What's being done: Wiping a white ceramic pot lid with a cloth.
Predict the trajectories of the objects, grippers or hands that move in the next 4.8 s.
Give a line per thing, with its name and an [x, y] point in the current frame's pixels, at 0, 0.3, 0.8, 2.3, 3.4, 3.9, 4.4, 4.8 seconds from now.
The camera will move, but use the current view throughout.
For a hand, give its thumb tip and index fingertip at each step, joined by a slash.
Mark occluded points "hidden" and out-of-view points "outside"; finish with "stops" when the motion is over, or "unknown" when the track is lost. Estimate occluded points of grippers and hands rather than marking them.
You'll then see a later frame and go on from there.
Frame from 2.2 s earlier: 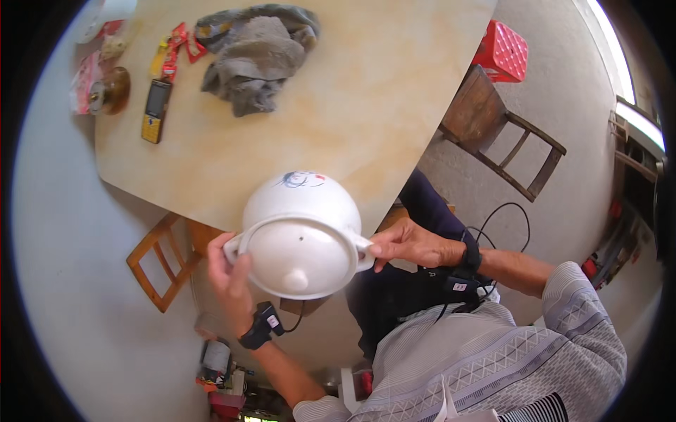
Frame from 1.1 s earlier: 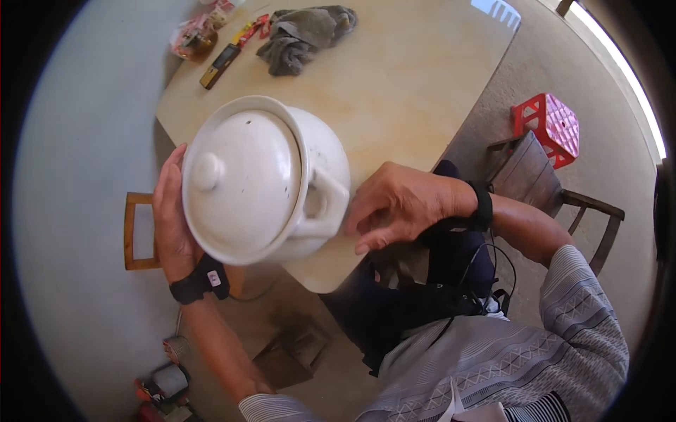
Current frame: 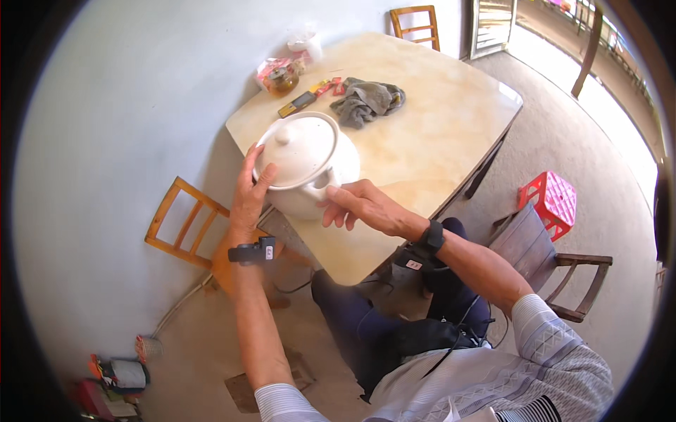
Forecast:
white ceramic pot lid: [296, 150] [292, 146] [291, 149] [395, 225] [384, 214] [388, 210] stops
grey cloth: [367, 101] [367, 101] [367, 127] [409, 152] [401, 193] [411, 184] [408, 180] [418, 185]
left hand: [277, 163]/[263, 143] [267, 156]/[255, 142] [262, 157]/[252, 142] [395, 223]/[388, 207] [392, 229]/[372, 191] [398, 226]/[374, 190] stops
right hand: [329, 186]/[322, 210] [353, 140]/[352, 139] [368, 139]/[371, 124] [415, 162]/[416, 143] [412, 205]/[409, 179] [417, 202]/[406, 170] [403, 182]/[392, 162] [428, 198]/[413, 176]

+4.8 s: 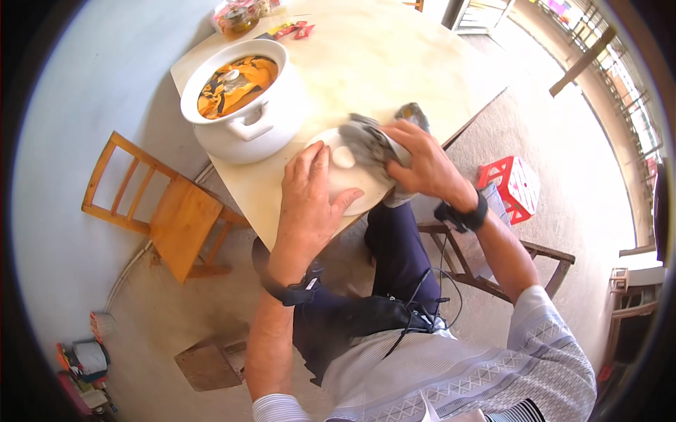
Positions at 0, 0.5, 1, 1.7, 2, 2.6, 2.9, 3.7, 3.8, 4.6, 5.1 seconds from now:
white ceramic pot lid: [346, 171] [343, 173] [339, 167] [337, 167] [343, 172] [344, 190] [345, 173] [345, 178] [343, 180] [341, 174] [347, 179]
grey cloth: [380, 148] [361, 129] [383, 183] [374, 190] [376, 149] [345, 155] [365, 134] [357, 138] [349, 140] [389, 145] [382, 153]
left hand: [354, 192]/[326, 144] [352, 191]/[322, 144] [342, 206]/[324, 148] [343, 210]/[322, 150] [349, 210]/[323, 145] [353, 208]/[318, 145] [355, 205]/[317, 139] [354, 210]/[324, 149] [350, 210]/[323, 149] [333, 174]/[346, 149] [351, 174]/[342, 152]
right hand: [391, 163]/[375, 136] [362, 132]/[327, 111] [390, 215]/[366, 181] [378, 207]/[365, 171] [372, 143]/[355, 125] [354, 168]/[327, 149] [355, 130]/[342, 111] [340, 135]/[317, 119] [345, 139]/[323, 122] [388, 146]/[379, 124] [377, 159]/[366, 130]

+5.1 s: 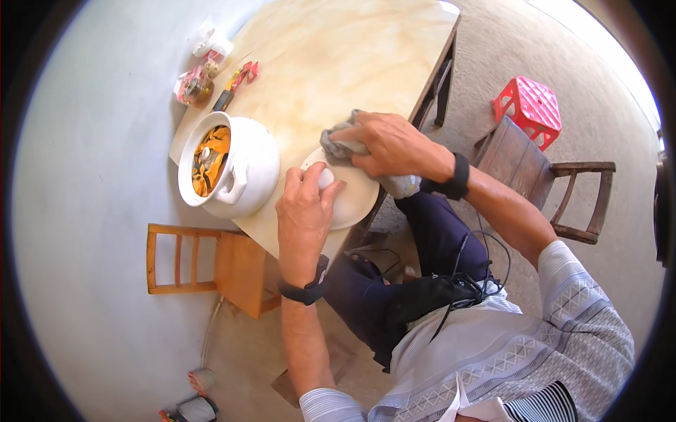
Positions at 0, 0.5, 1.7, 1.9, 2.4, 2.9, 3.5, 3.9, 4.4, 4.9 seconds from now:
white ceramic pot lid: [338, 189] [341, 191] [337, 184] [331, 192] [333, 195] [330, 195] [327, 199] [323, 198] [325, 196] [329, 192]
grey cloth: [359, 150] [341, 151] [354, 156] [349, 170] [344, 159] [353, 162] [344, 140] [345, 146] [348, 139] [347, 125]
left hand: [339, 182]/[322, 168] [341, 183]/[324, 169] [332, 171]/[317, 158] [328, 176]/[315, 161] [334, 185]/[320, 168] [332, 185]/[317, 169] [331, 189]/[313, 177] [330, 188]/[311, 177] [328, 186]/[310, 174] [320, 190]/[312, 170]
right hand: [357, 158]/[335, 137] [325, 150]/[318, 141] [348, 169]/[328, 127] [349, 183]/[328, 145] [314, 144]/[306, 108] [317, 138]/[312, 102] [352, 218]/[337, 176] [352, 238]/[338, 188] [351, 229]/[335, 183] [342, 170]/[332, 145]

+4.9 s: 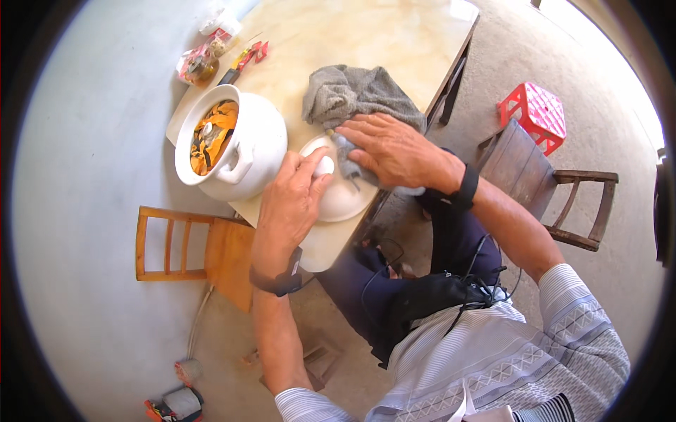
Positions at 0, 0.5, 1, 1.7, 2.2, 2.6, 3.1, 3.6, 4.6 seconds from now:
grey cloth: [361, 111] [365, 130] [365, 124] [360, 114] [361, 116] [359, 115] [361, 117] [363, 123] [362, 129]
right hand: [353, 158]/[343, 131] [365, 223]/[347, 179] [364, 217]/[350, 172] [351, 171]/[339, 143] [354, 167]/[345, 136] [361, 156]/[349, 135] [367, 174]/[354, 140] [369, 184]/[356, 143] [369, 199]/[350, 158]

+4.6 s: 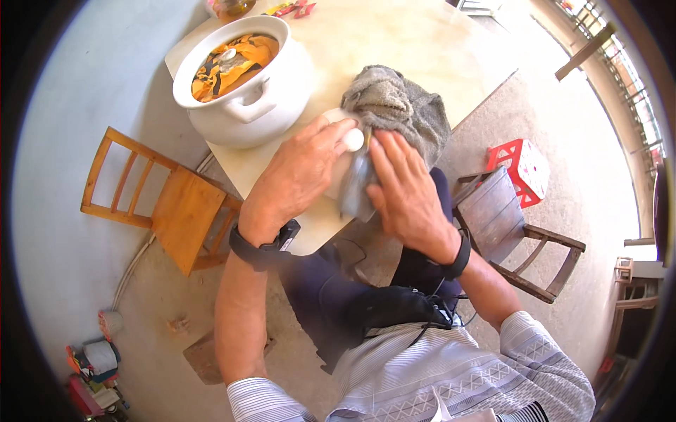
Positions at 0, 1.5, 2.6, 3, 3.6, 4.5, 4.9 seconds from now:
grey cloth: [393, 120] [393, 104] [391, 107] [404, 94] [404, 102] [395, 89] [399, 93]
left hand: [342, 144]/[352, 121] [342, 176]/[317, 130] [324, 170]/[316, 132] [340, 176]/[319, 126] [338, 162]/[342, 125] [341, 159]/[354, 131] [340, 157]/[334, 128]
right hand: [371, 191]/[371, 143] [369, 168]/[371, 120] [347, 180]/[368, 117] [386, 145]/[392, 110] [362, 154]/[374, 110] [370, 123]/[359, 109] [366, 140]/[366, 110]

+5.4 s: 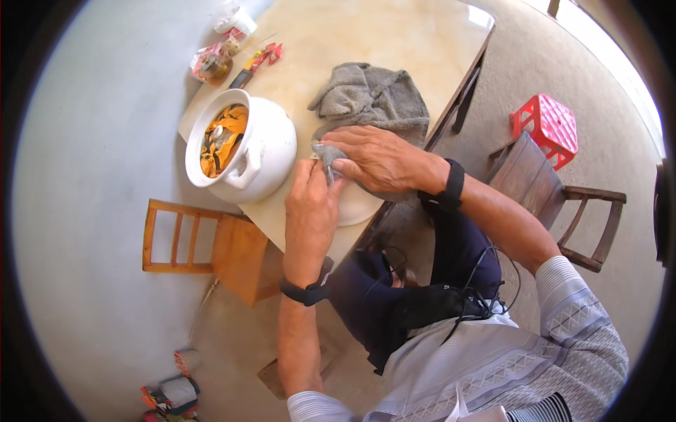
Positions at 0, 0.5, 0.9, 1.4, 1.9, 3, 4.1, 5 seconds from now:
right hand: [338, 168]/[328, 144] [355, 179]/[345, 144] [344, 147]/[334, 139] [360, 184]/[346, 151] [338, 174]/[326, 147] [377, 193]/[357, 166] [353, 157]/[339, 143] [387, 177]/[364, 160]

